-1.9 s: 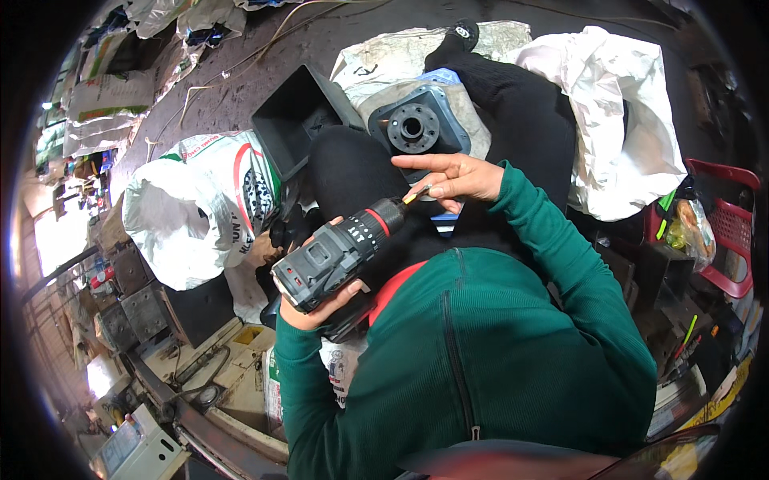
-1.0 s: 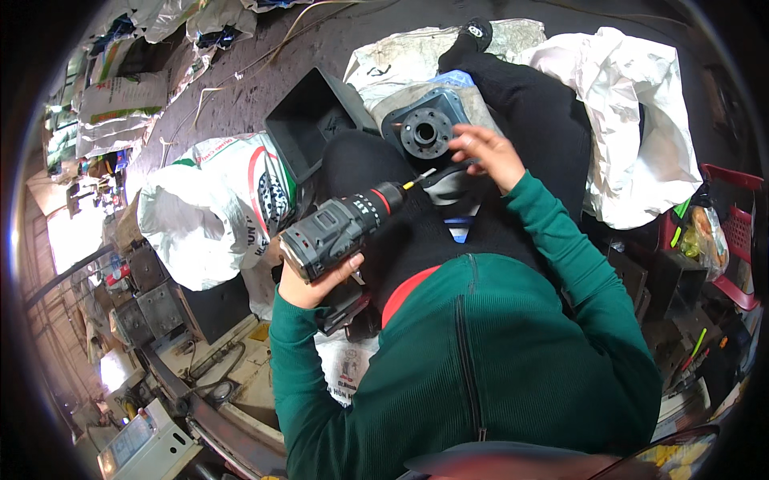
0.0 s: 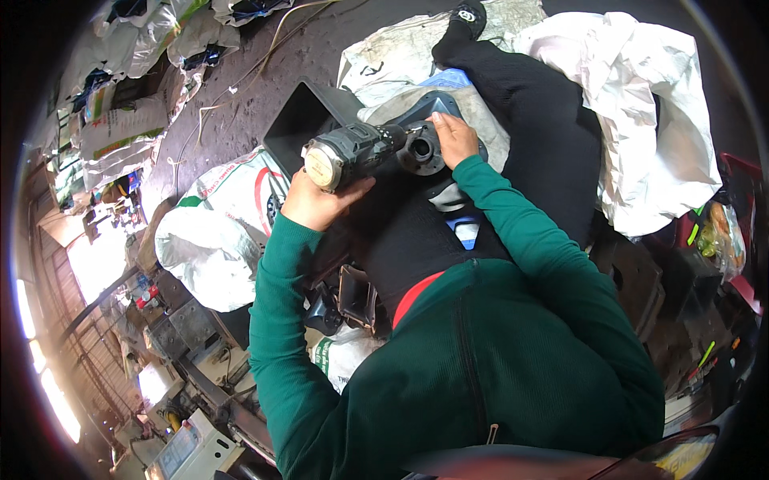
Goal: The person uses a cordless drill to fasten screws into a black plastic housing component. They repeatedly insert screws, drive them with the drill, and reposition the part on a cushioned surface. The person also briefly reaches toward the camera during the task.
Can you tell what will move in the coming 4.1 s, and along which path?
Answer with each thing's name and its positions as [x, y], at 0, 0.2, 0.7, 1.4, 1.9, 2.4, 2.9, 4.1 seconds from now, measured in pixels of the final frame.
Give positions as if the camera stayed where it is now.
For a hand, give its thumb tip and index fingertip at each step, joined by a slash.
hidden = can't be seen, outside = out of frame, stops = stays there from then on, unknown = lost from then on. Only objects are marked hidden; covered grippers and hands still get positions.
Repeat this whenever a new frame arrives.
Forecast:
cordless drill: [348, 154] [343, 157] [343, 161] [344, 163] [334, 185] [363, 203] [395, 175] [406, 180]
left hand: [367, 190]/[354, 158] [362, 191]/[350, 160] [363, 193]/[351, 162] [362, 193]/[352, 162] [352, 216]/[341, 186] [376, 231]/[367, 190] [396, 203]/[396, 158] [400, 203]/[409, 160]

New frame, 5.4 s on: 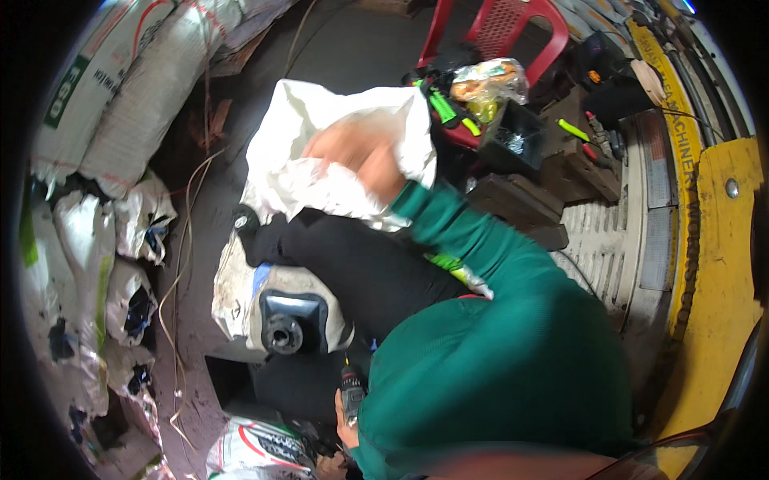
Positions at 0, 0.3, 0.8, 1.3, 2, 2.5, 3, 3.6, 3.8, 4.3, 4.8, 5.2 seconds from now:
cordless drill: [352, 392] [359, 388] [361, 377] [362, 375] [363, 373] [362, 373] [332, 403] [318, 432] [317, 426] [317, 424] [300, 417] [286, 398]
small metal screw: hidden hidden hidden hidden hidden hidden hidden [273, 344] [283, 339] [295, 349] [287, 360] hidden
left hand: [353, 401]/[330, 383] [369, 400]/[339, 381] [372, 385]/[340, 372] unknown
right hand: [329, 161]/[328, 158] [438, 29]/[433, 35] [397, 65]/[400, 70] [398, 71]/[401, 74] [428, 72]/[430, 75] [450, 66]/[450, 69] [250, 241]/[236, 246] [273, 339]/[273, 350] [283, 336]/[281, 345] [291, 338]/[290, 348] [314, 320]/[314, 325] [292, 312]/[296, 311]

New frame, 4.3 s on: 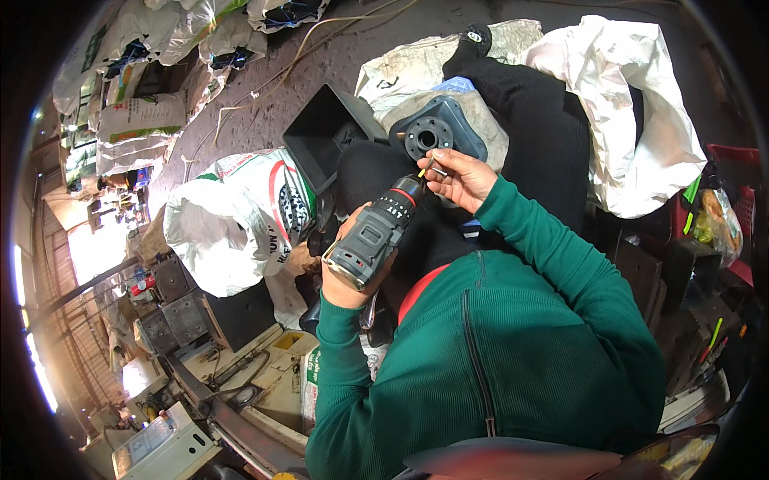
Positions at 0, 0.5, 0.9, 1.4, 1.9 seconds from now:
cordless drill: [374, 235] [364, 213] [370, 185] [386, 175] [386, 175]
left hand: [387, 250]/[379, 215] [382, 235]/[366, 203] [383, 209]/[373, 183] [387, 195]/[383, 165] [391, 199]/[387, 174]
right hand: [440, 152]/[427, 157] [459, 162]/[452, 165] [450, 137]/[450, 139] [437, 144]/[440, 149] [437, 145]/[442, 150]

